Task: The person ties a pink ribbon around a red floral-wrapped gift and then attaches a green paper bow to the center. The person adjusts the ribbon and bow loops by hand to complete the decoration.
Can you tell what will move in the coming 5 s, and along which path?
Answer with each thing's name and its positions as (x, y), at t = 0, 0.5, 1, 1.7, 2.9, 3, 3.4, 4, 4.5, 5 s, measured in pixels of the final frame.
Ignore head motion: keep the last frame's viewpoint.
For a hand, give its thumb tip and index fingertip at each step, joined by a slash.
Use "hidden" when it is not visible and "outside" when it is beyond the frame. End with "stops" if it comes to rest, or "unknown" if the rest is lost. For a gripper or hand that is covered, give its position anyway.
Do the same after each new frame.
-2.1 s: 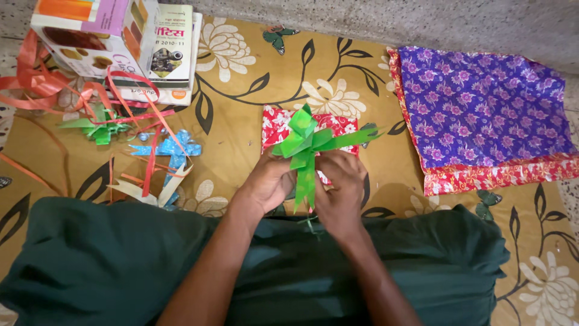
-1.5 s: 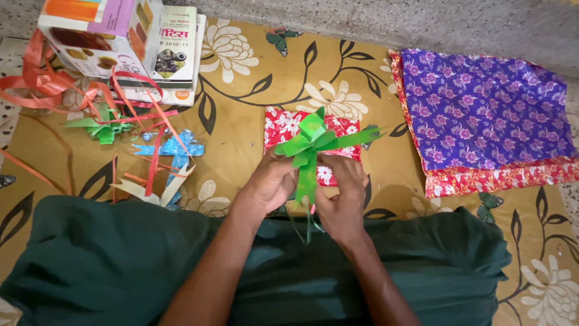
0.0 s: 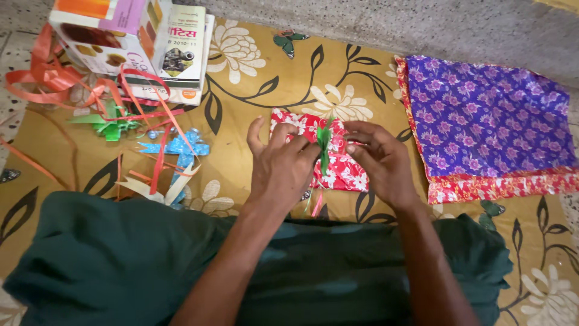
green ribbon bow: (324, 145) (336, 150) (309, 125) (310, 159) (303, 147) (302, 148) (304, 149) (304, 150) (323, 150) (329, 152)
left hand: (315, 154)/(317, 149) (324, 156)/(324, 155) (302, 140)/(299, 129) (300, 159)/(322, 134) (294, 161)/(313, 141) (296, 163)/(309, 149) (301, 158)/(316, 130) (299, 160)/(313, 139) (311, 158)/(314, 145) (320, 163)/(322, 158)
right hand: (352, 148)/(352, 126) (367, 150)/(367, 143) (364, 173)/(364, 169) (349, 190)/(351, 177) (310, 169)/(309, 163) (310, 169)/(311, 165) (309, 173)/(311, 169) (309, 177)/(310, 171) (323, 181)/(328, 167) (340, 168)/(341, 155)

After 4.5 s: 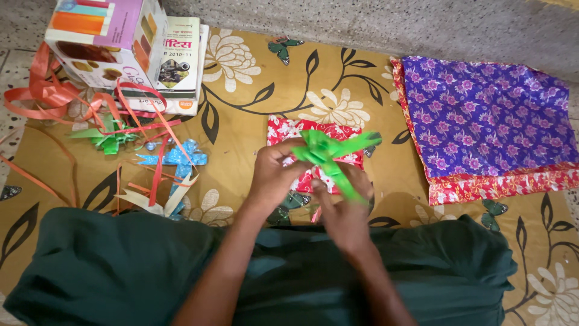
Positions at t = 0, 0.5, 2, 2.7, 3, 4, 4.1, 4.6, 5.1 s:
left hand: (309, 162)/(312, 148) (318, 166)/(319, 162) (323, 163)/(325, 162) (305, 163)/(318, 148) (302, 165)/(317, 150) (303, 152)/(316, 147) (311, 154)/(318, 150) (315, 169)/(325, 161) (313, 163)/(329, 152)
right hand: (322, 185)/(326, 171) (339, 171)/(340, 158) (340, 190)/(339, 173) (319, 194)/(319, 181) (312, 196)/(323, 184) (316, 189)/(323, 179) (318, 190)/(325, 176) (325, 187)/(327, 181) (322, 194)/(323, 182)

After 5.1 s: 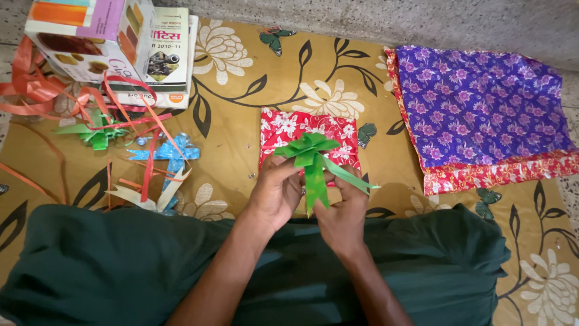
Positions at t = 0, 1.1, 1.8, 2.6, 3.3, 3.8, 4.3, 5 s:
green ribbon bow: (310, 154) (303, 148) (303, 147) (303, 149) (301, 145) (302, 147) (328, 157) (326, 182)
left hand: (303, 158)/(319, 147) (296, 155)/(312, 140) (294, 157)/(312, 139) (293, 156)/(313, 140) (292, 156)/(312, 135) (291, 159)/(312, 139) (318, 163)/(319, 151) (320, 184)/(333, 162)
right hand: (313, 189)/(313, 177) (316, 182)/(320, 178) (313, 181)/(319, 171) (313, 186)/(318, 179) (308, 185)/(313, 180) (309, 187)/(314, 183) (311, 198)/(332, 167) (332, 190)/(335, 157)

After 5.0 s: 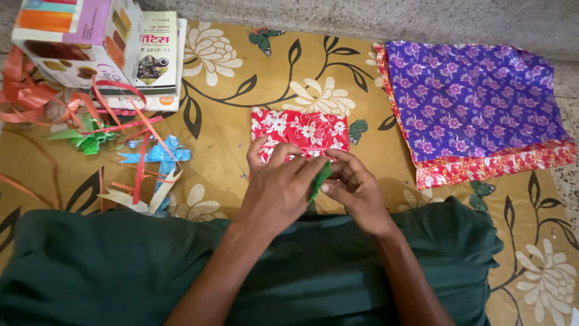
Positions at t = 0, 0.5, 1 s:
green ribbon bow: (319, 179) (330, 185) (330, 183)
left hand: (313, 182)/(324, 158) (325, 178)/(339, 158) (312, 180)/(320, 173)
right hand: (326, 187)/(328, 154) (333, 192)/(335, 177) (344, 193)/(345, 183)

